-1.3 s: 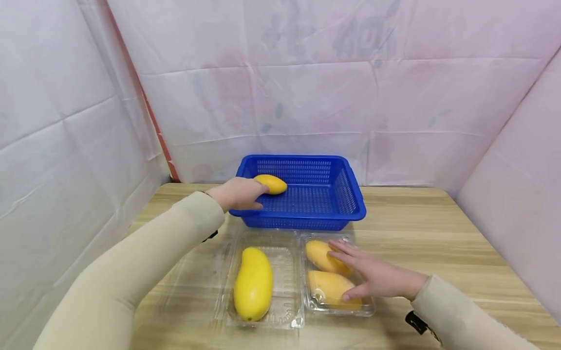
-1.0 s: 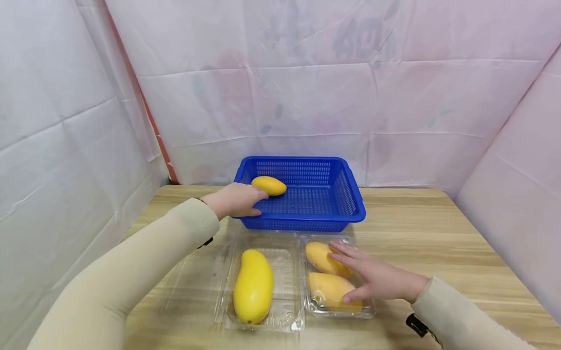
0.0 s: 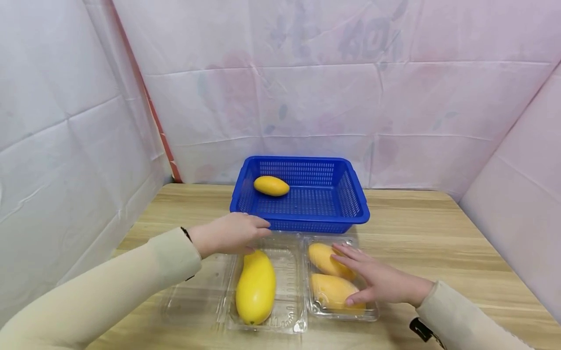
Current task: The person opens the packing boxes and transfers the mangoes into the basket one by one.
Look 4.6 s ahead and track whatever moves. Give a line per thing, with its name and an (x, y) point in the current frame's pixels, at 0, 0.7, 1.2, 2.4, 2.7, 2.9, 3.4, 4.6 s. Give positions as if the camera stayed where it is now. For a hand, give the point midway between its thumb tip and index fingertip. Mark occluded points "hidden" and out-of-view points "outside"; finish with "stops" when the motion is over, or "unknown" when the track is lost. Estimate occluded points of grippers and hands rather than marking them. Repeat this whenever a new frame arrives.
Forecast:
large bright yellow mango: (256, 287) (256, 287) (257, 287) (268, 287) (270, 286) (270, 286) (270, 284) (268, 273)
left hand: (270, 247) (265, 274) (264, 283) (275, 286) (278, 286) (278, 285) (277, 283) (274, 273)

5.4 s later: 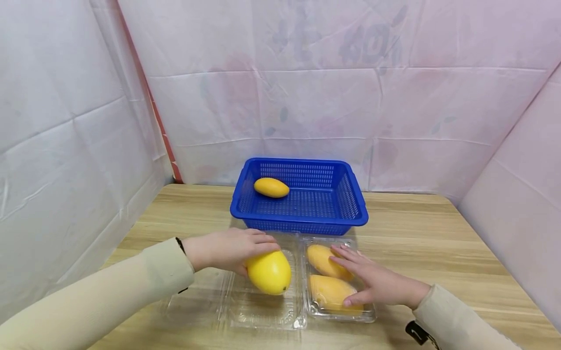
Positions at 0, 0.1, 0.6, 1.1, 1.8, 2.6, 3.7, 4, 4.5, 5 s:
large bright yellow mango: (265, 266) (265, 265) (263, 258) (261, 252) (260, 243) (258, 230) (256, 211) (256, 209) (257, 201) (257, 198)
left hand: (274, 269) (273, 268) (271, 263) (271, 258) (269, 249) (267, 233) (266, 214) (267, 210) (268, 202) (267, 198)

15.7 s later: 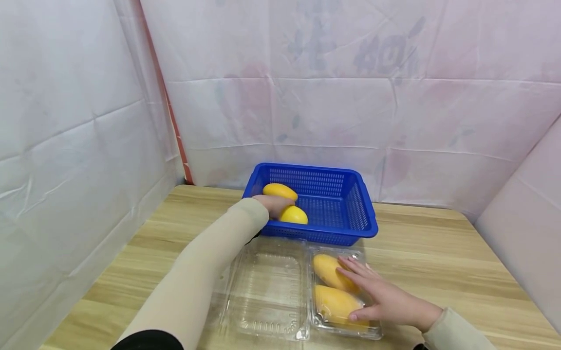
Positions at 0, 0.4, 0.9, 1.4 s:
left hand: (299, 211) (297, 197) (301, 200) (301, 215)

